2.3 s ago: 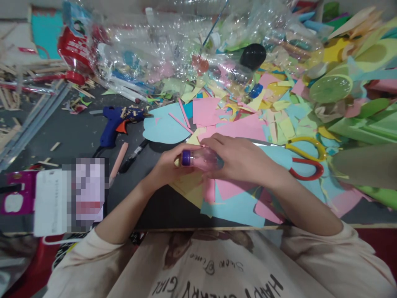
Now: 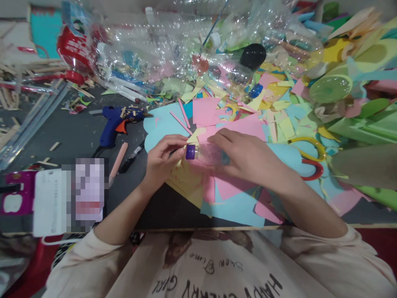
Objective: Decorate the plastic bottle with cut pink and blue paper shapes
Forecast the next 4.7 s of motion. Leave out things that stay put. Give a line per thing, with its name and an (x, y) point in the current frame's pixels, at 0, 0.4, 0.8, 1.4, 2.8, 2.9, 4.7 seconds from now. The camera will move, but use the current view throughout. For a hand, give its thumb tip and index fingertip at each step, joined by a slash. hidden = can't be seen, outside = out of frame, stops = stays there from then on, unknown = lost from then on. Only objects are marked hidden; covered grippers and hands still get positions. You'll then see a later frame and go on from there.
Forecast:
clear bottle with purple cap and blue paper wrap: (220, 155) (219, 162) (220, 164) (226, 160) (222, 155) (222, 154) (226, 158)
left hand: (186, 150)/(186, 146) (187, 152)/(186, 153) (187, 154)/(186, 158) (185, 151)/(190, 149) (196, 162)/(187, 163) (195, 161)/(188, 164) unknown
right hand: (204, 164)/(211, 149) (209, 170)/(208, 155) (209, 171)/(207, 156) (211, 170)/(210, 150) (203, 166)/(212, 148) (203, 166)/(212, 147) (212, 167)/(214, 150)

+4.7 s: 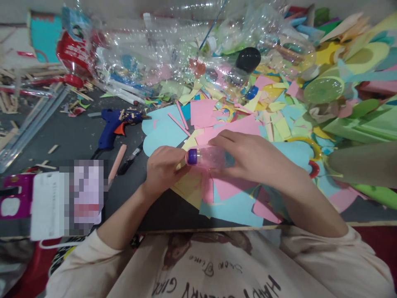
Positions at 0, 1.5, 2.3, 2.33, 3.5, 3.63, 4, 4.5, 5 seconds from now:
clear bottle with purple cap and blue paper wrap: (223, 158) (216, 151) (212, 150) (212, 151) (212, 152) (211, 154) stops
right hand: (210, 168)/(212, 151) (201, 161)/(209, 143) (199, 159)/(208, 142) (199, 159)/(207, 142) (200, 159)/(208, 145) (199, 161)/(206, 149) (199, 164)/(206, 153) (203, 159)/(206, 152) (199, 164)/(206, 151)

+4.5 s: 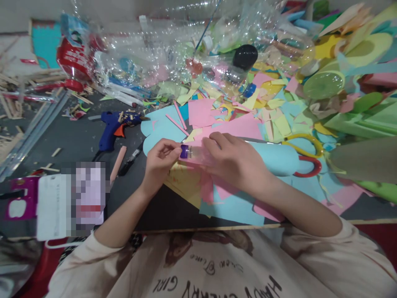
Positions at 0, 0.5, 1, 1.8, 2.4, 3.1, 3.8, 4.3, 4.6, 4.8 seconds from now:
clear bottle with purple cap and blue paper wrap: (208, 155) (210, 155) (207, 156) (210, 154) (211, 157) (224, 158) (284, 116) (296, 119) stops
small pink paper piece: (193, 161) (193, 162) (192, 163) (192, 161) (193, 163) (195, 169) (191, 154) (191, 145) (192, 141) (193, 144)
black pen: (131, 160) (131, 160) (131, 160) (131, 160) (131, 160) (131, 160) (131, 160) (131, 160) (128, 132) (125, 113)
left hand: (182, 148)/(178, 150) (183, 152)/(176, 151) (183, 153)/(175, 154) (183, 151)/(179, 145) (182, 154)/(177, 148) (191, 158)/(190, 150) (190, 160)/(189, 145) unknown
right hand: (202, 159)/(205, 151) (198, 164)/(205, 150) (206, 157)/(203, 152) (202, 159)/(202, 146) (197, 165)/(201, 149) (212, 168)/(215, 153) (261, 122)/(268, 101) unknown

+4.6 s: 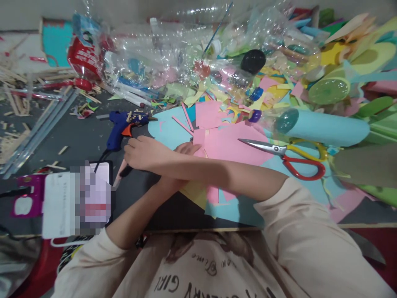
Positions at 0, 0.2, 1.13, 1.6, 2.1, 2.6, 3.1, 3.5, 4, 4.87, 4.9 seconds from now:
small pink paper piece: (200, 142) (201, 144) (209, 159) (209, 165) stops
black pen: (138, 131) (136, 113) (253, 144) (240, 156) (236, 160) (235, 159) (235, 157) (235, 157) (237, 157) (240, 156) (241, 156)

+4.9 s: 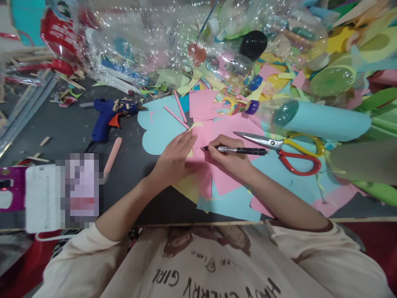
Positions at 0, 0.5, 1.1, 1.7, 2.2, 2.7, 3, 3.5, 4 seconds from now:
black pen: (234, 150) (242, 147) (242, 149) (232, 154) (239, 150) (241, 149) (239, 150) (242, 148) (244, 144)
right hand: (211, 148)/(214, 155) (213, 147)/(218, 154) (212, 152)/(216, 158) (208, 158)/(210, 164) (211, 154)/(218, 161) (214, 152)/(219, 159) (214, 154)/(218, 160) (215, 150)/(219, 157) (214, 140)/(215, 146)

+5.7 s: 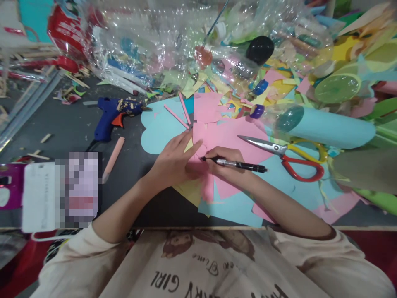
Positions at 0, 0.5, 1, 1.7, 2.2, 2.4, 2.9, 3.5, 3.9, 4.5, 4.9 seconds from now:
black pen: (234, 164) (234, 164) (233, 164) (232, 165) (232, 165) (232, 165) (234, 163) (238, 159) (243, 154) (240, 155) (241, 157)
left hand: (198, 172)/(202, 144) (199, 170)/(201, 143) (200, 171)/(201, 143) (201, 171)/(201, 143) (193, 160)/(202, 143) (192, 159)/(202, 143) (191, 159)/(202, 142) (193, 161)/(201, 143) (197, 165)/(199, 139) (198, 166)/(199, 139) (200, 167)/(199, 139)
right hand: (207, 161)/(206, 166) (206, 160)/(207, 166) (206, 163)/(204, 168) (205, 167)/(205, 171) (204, 169)/(205, 173) (204, 169)/(205, 172) (207, 171)/(206, 175) (212, 169)/(217, 173) (214, 152)/(214, 157) (212, 154)/(212, 159) (212, 154)/(214, 161)

